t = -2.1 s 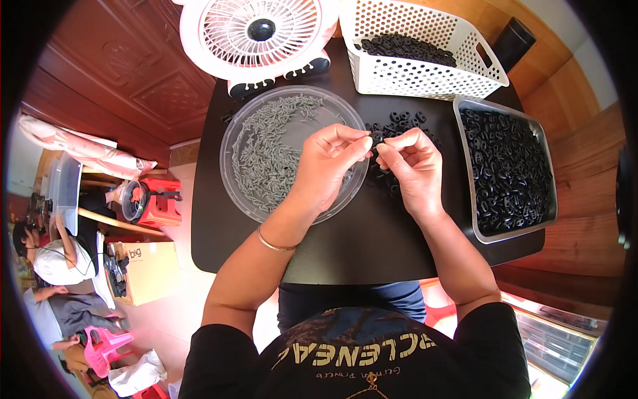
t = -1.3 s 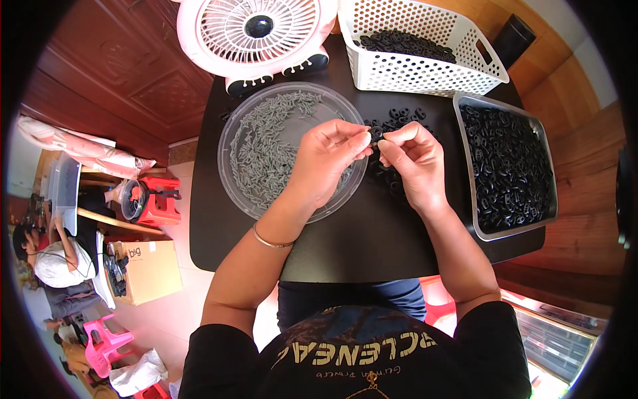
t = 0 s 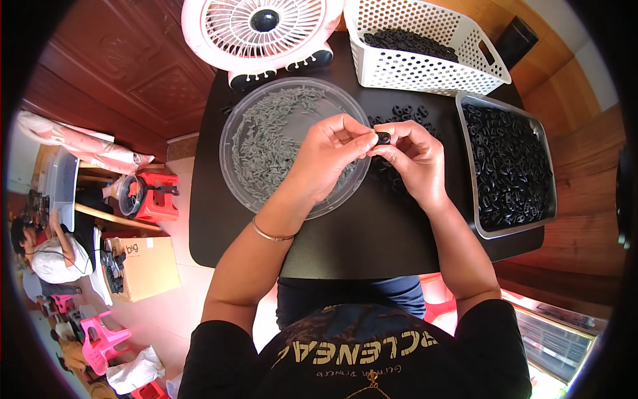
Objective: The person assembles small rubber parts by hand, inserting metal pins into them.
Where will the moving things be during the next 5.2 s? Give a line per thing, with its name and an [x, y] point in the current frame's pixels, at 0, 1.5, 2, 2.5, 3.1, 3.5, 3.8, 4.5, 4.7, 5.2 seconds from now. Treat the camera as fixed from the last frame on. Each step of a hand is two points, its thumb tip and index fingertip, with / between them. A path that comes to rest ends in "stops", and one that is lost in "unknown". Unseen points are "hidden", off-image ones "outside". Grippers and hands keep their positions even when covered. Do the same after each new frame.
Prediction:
black oval rubber shell: [382, 138] [382, 114] [402, 17] hidden hidden hidden hidden hidden hidden hidden
left hand: [374, 135]/[371, 133] [340, 105]/[341, 105] [338, 121]/[338, 113] [338, 149]/[336, 146] [340, 157]/[345, 149] [343, 155]/[341, 149] [338, 146]/[335, 142] [366, 130]/[365, 120] [368, 132]/[366, 120] [372, 139]/[369, 123]
right hand: [380, 145]/[382, 131] [380, 123]/[381, 100] [423, 15]/outside [406, 142]/[404, 131] [398, 167]/[396, 160] [394, 153]/[394, 147] [389, 144]/[387, 136] [388, 136]/[385, 131] stops

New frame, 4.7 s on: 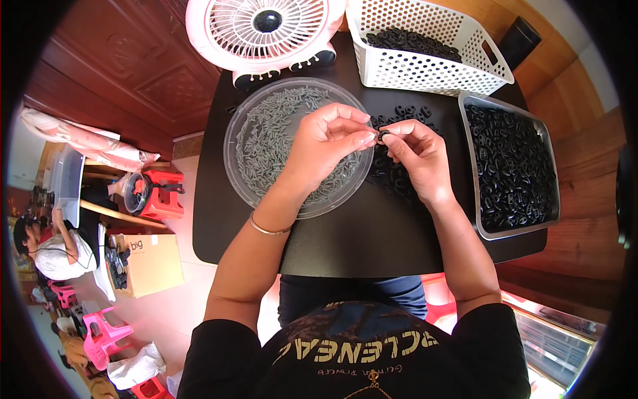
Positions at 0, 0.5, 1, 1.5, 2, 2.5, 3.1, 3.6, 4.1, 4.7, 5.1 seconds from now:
small black rubber ring: [383, 136] [381, 136] [385, 131] [384, 135] [388, 129] [386, 128] [383, 137] [414, 117] [409, 115] [409, 117] [400, 124]
left hand: [370, 131]/[368, 119] [374, 138]/[371, 122] [375, 126]/[374, 133] [377, 133]/[373, 138] [382, 137]/[380, 129] [372, 131]/[369, 124] [378, 138]/[377, 133] [387, 152]/[386, 138] [378, 172]/[386, 160] [382, 165]/[383, 163] [374, 134]/[373, 127]
right hand: [390, 136]/[387, 131] [389, 138]/[390, 135] [394, 132]/[392, 126] [391, 137]/[389, 131] [395, 134]/[393, 129] [394, 135]/[389, 126] [394, 136]/[388, 131] [418, 118]/[416, 111] [419, 114]/[413, 111] [413, 119]/[410, 111] [406, 125]/[396, 108]

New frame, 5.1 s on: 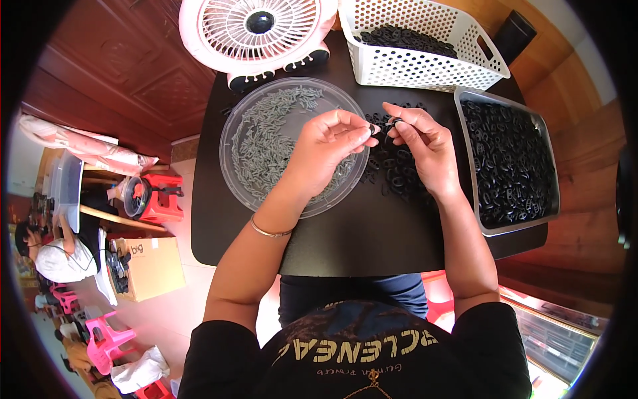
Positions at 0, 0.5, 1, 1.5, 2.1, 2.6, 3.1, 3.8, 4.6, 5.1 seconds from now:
small black rubber ring: [395, 122] [387, 127] [386, 127] [381, 130] [381, 137] [379, 142] stops
left hand: [369, 132]/[368, 125] [363, 127]/[365, 115] [367, 129]/[370, 118] [357, 121]/[360, 111] [361, 127]/[366, 116] [364, 128]/[370, 119] [361, 130]/[366, 120] [366, 135]/[373, 124] [365, 133]/[369, 123] [364, 130]/[369, 125]
right hand: [401, 122]/[391, 105] [395, 127]/[393, 120] [395, 126]/[386, 121] [391, 131]/[387, 121] [383, 144]/[388, 127] [378, 148]/[386, 134] [382, 148]/[385, 131] [382, 148]/[392, 139] [384, 143]/[389, 137] [381, 149]/[380, 128]

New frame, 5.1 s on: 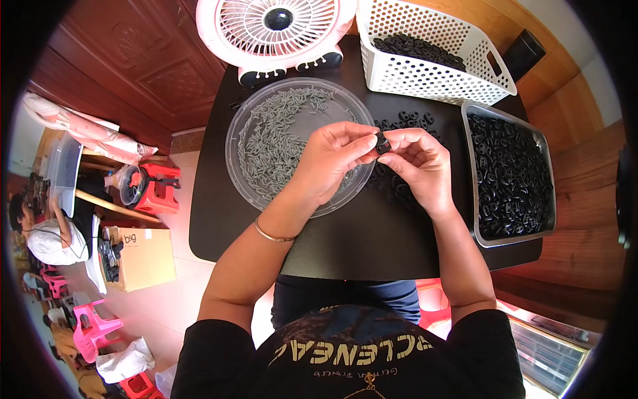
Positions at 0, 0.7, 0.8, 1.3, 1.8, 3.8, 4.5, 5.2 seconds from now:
left hand: [373, 135]/[379, 131] [373, 144]/[368, 142] [373, 144]/[369, 141] [374, 148]/[370, 145] [369, 137]/[369, 135] [352, 134]/[358, 127] [357, 135]/[363, 129] [358, 132]/[363, 127]
right hand: [389, 155]/[390, 134] [384, 161]/[382, 134] [385, 160]/[381, 133] [383, 161]/[382, 139] [380, 150]/[381, 131] [398, 169]/[396, 161] [387, 191]/[386, 183] [378, 197]/[380, 188]

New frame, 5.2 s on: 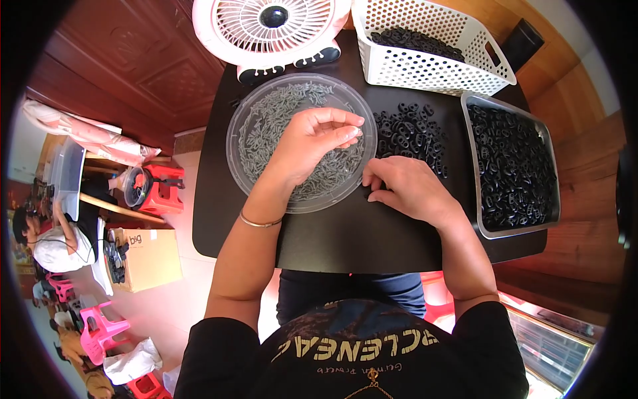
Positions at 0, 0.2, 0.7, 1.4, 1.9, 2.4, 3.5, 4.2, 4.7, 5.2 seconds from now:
small black rubber ring: hidden [370, 175] [395, 133] [386, 139] [386, 137] [385, 137] [389, 133] [406, 122] stops
small grey metal pin: hidden hidden [373, 138] [378, 141] [379, 140] [378, 140] [381, 130] [397, 121] stops
left hand: [357, 125]/[362, 120] [357, 127]/[362, 122] [369, 132]/[371, 138] [372, 130]/[376, 142] [374, 131]/[376, 141] [373, 131]/[376, 140] [377, 129]/[382, 131] [377, 147]/[384, 129] [376, 147]/[382, 131] [373, 136]/[380, 125]
right hand: [379, 190]/[381, 181] [381, 177]/[379, 169] [395, 135]/[394, 130] [390, 140]/[393, 136] [391, 138]/[392, 136] [390, 138]/[391, 136] [394, 133]/[394, 136] [411, 122]/[410, 126] unknown

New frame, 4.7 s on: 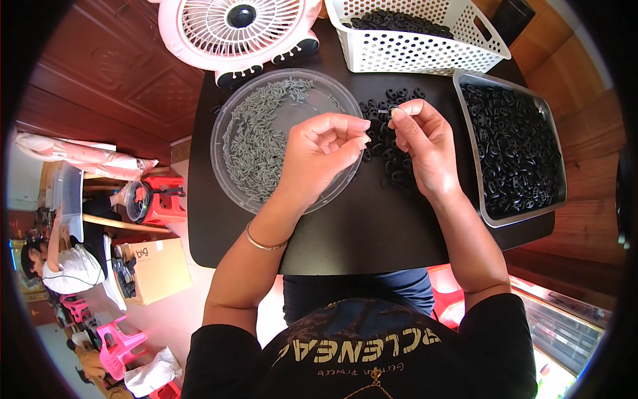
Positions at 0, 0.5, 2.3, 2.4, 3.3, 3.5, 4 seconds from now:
small black rubber ring: [393, 111] [393, 112] [389, 115] [389, 115] [389, 116] [384, 119] [374, 128]
small grey metal pin: [383, 111] [383, 111] [378, 116] [378, 116] [378, 117] [374, 120] [367, 127]
left hand: [363, 141]/[368, 123] [358, 130]/[365, 117] [347, 131]/[343, 101] [350, 131]/[344, 100] [351, 129]/[348, 99] [361, 129]/[362, 110] [364, 132]/[365, 126]

